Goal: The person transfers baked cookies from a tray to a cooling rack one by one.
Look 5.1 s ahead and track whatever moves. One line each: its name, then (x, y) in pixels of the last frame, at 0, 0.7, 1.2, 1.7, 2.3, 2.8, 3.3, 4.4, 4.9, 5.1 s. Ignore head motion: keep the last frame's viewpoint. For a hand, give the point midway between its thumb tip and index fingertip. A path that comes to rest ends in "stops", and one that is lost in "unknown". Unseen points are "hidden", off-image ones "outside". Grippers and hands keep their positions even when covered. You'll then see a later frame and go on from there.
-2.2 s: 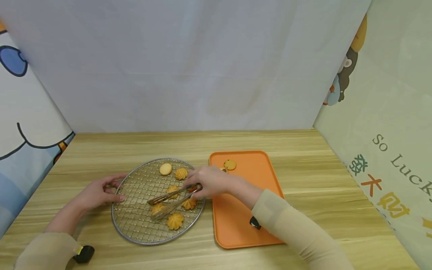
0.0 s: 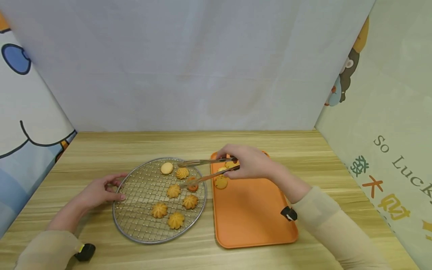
metal tongs: (216, 168) (238, 165) (245, 170) (248, 177) (247, 178) (246, 178) (247, 178) (247, 178) (242, 170) (238, 167)
flat scalloped golden cookie: (221, 183) (221, 183) (221, 183) (221, 183) (221, 183) (221, 183) (222, 183) (221, 182) (216, 175) (211, 172)
right hand: (218, 165) (238, 163) (245, 169) (247, 174) (245, 176) (245, 176) (246, 176) (245, 176) (242, 169) (238, 166)

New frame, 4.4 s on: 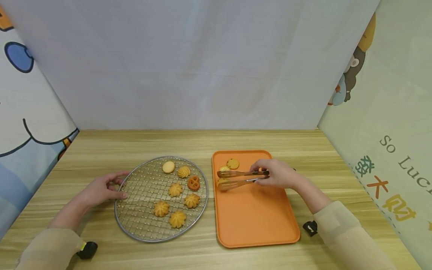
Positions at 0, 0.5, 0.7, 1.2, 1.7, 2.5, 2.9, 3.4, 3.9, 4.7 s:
metal tongs: (249, 178) (245, 170) (240, 167) (225, 162) (209, 162) (188, 169) (184, 170) (185, 170) (185, 169) (217, 164)
flat scalloped golden cookie: (223, 181) (218, 174) (213, 171) (196, 167) (181, 169) (164, 176) (162, 178) (162, 179) (164, 187) (164, 187)
right hand: (248, 175) (244, 169) (240, 165) (226, 160) (211, 160) (191, 166) (187, 168) (187, 168) (189, 166) (218, 163)

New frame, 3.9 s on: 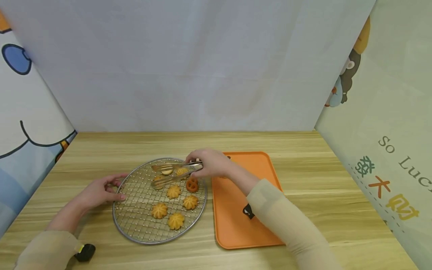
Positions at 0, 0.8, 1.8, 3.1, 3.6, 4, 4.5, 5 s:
metal tongs: (184, 170) (215, 165) (249, 168) (252, 173) (252, 174) (252, 175) (253, 175) (252, 171)
left hand: (131, 181) (134, 189) stops
right hand: (187, 167) (216, 163) (247, 167) (250, 172) stops

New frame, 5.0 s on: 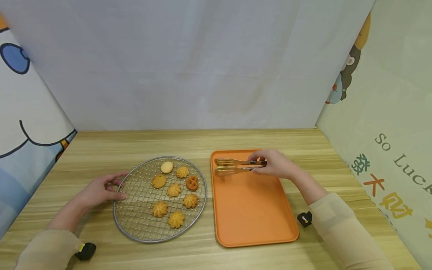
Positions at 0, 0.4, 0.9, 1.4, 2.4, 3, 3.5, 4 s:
metal tongs: (247, 166) (242, 162) (232, 158) (214, 159) (180, 179) (172, 184) (171, 186) (175, 193)
pale yellow cookie with dark specks: (221, 168) (215, 164) (202, 161) (183, 163) (156, 188) (150, 195) (149, 197) (158, 201)
left hand: (131, 180) (131, 181) (131, 180) (131, 180) (131, 180) (131, 180) (132, 180) (134, 189)
right hand: (245, 165) (241, 161) (232, 158) (215, 158) (185, 175) (176, 180) (175, 182) (180, 188)

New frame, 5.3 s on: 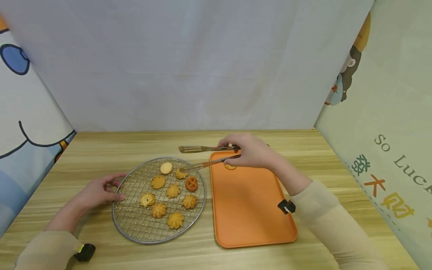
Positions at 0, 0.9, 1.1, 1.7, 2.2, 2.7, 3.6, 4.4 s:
metal tongs: (217, 154) (252, 156) (254, 158) stops
right hand: (218, 155) (248, 157) (250, 158) (253, 162) stops

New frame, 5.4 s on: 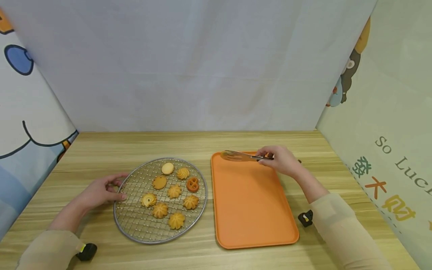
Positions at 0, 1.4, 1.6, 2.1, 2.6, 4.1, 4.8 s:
metal tongs: (254, 157) (206, 153) (199, 155) (184, 162) (178, 174) (171, 184) (179, 176)
flat golden chocolate chip cookie: (226, 155) (174, 154) (167, 156) (153, 166) (148, 179) (146, 193) (145, 194)
right hand: (252, 158) (210, 153) (203, 154) (189, 161) (183, 172) (175, 181) (183, 174)

